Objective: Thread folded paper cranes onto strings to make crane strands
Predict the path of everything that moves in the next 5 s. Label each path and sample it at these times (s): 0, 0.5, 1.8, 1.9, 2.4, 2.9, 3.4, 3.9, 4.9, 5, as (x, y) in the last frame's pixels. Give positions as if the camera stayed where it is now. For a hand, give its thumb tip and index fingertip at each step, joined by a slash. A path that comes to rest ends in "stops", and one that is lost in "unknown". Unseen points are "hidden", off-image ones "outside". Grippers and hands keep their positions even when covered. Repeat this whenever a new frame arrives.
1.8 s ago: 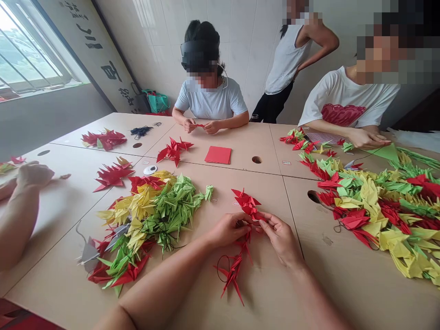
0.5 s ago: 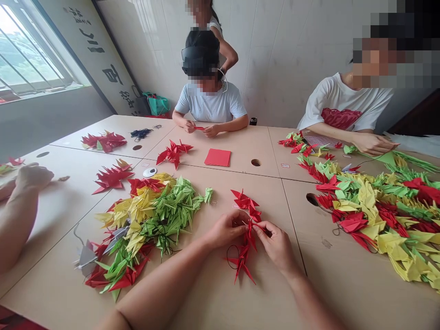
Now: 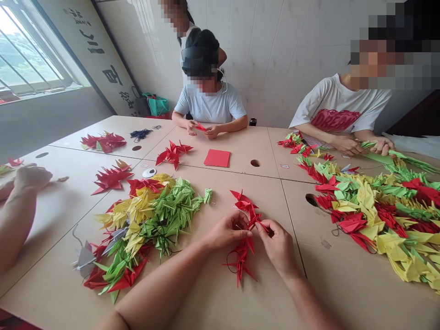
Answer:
left hand: (252, 234)/(248, 226) (253, 231)/(246, 224) (252, 229)/(243, 230) (252, 228)/(242, 230) (252, 228)/(246, 233) (251, 226)/(244, 232) (248, 220)/(242, 224) (243, 212)/(239, 216) (251, 233)/(246, 228) (251, 233)/(246, 229)
right hand: (258, 223)/(258, 230) (261, 222)/(262, 227) (251, 226)/(252, 233) (251, 226)/(253, 233) (250, 229)/(251, 235) (251, 227)/(253, 234) (253, 224)/(252, 226) (248, 235)/(247, 233) (249, 231)/(248, 233) (249, 231)/(248, 233)

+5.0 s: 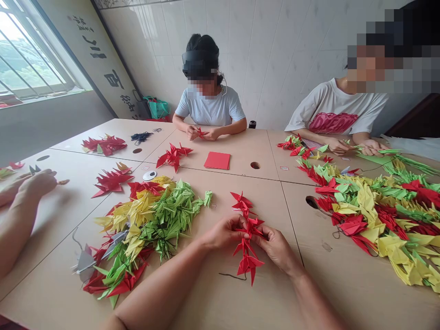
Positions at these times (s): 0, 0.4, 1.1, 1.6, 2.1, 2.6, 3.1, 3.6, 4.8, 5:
strand of red paper cranes: (248, 232) (248, 232) (252, 234) (253, 234) (251, 232) (252, 227) (248, 223) (252, 219) stops
left hand: (252, 236)/(247, 232) (252, 234)/(250, 233) (254, 240)/(246, 238) (254, 240)/(248, 239) (254, 237)/(249, 235) (250, 230)/(244, 225) (250, 226)/(244, 225) (228, 212)/(233, 211) (239, 208)/(239, 212) (239, 206)/(239, 209)
right hand: (250, 234)/(248, 236) (252, 233)/(248, 234) (252, 236)/(247, 233) (252, 238)/(251, 238) (253, 232)/(248, 229) (262, 226)/(263, 229) (253, 237)/(251, 238) (265, 224)/(263, 226) (259, 226)/(257, 228) (260, 226)/(258, 229)

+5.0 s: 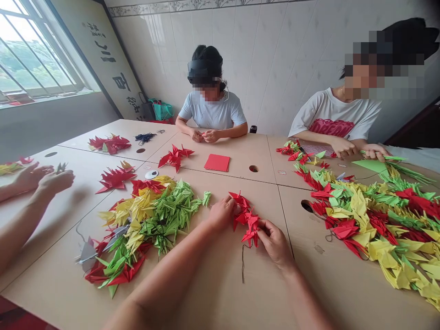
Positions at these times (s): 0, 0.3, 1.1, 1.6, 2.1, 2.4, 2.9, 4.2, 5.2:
left hand: (236, 207)/(236, 210) (236, 208)/(237, 210) (230, 208)/(233, 213) (228, 212)/(230, 217) (231, 218)/(233, 223) (232, 219)/(235, 222) (228, 217)/(233, 218) (210, 206)/(215, 209) (205, 204)/(209, 207)

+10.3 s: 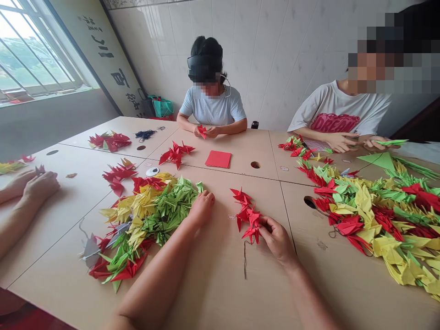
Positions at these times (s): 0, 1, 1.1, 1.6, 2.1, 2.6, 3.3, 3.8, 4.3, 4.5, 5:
strand of red paper cranes: (247, 216) (247, 216) (247, 216) (247, 216) (247, 216) (248, 216) (238, 243) (237, 237) (239, 238) (239, 234) (237, 224)
left hand: (211, 201)/(214, 205) (210, 215)/(217, 218) (210, 214)/(217, 217) (213, 213)/(217, 216) (214, 213)/(220, 211) (215, 213)/(222, 211) (231, 220)/(233, 220) (237, 221)/(236, 209) (233, 215)/(237, 209) (227, 209)/(233, 204) (222, 207)/(232, 204)
right hand: (256, 223)/(255, 225) (257, 223)/(255, 226) (256, 223)/(255, 226) (256, 223)/(255, 226) (256, 223)/(255, 225) (256, 225)/(255, 227) (244, 267)/(241, 274) (245, 258)/(242, 264) (250, 224)/(251, 224) (245, 207)/(245, 211) (246, 252)/(247, 241)

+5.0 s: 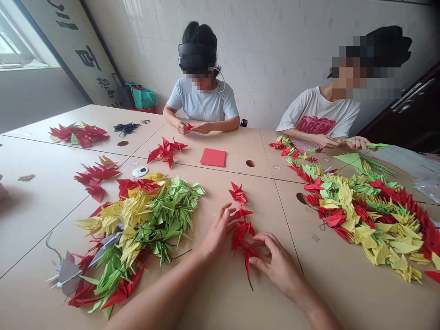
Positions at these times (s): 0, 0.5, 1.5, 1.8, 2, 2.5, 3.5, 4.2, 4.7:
strand of red paper cranes: (241, 225) (245, 222) stops
left hand: (227, 209)/(233, 204) (250, 236)/(246, 213) (247, 228)/(242, 222) (242, 224)/(240, 220) (240, 222)/(238, 217) (252, 239)/(246, 239) (249, 231)/(240, 234) (243, 224)/(240, 229) (239, 220)/(234, 219)
right hand: (252, 253)/(251, 241) (259, 230)/(257, 232) (256, 225)/(256, 224) (260, 223)/(259, 222) (261, 223)/(259, 222) (257, 227)/(255, 225) (251, 231)/(249, 236) (253, 229)/(253, 237) (257, 225)/(260, 235)

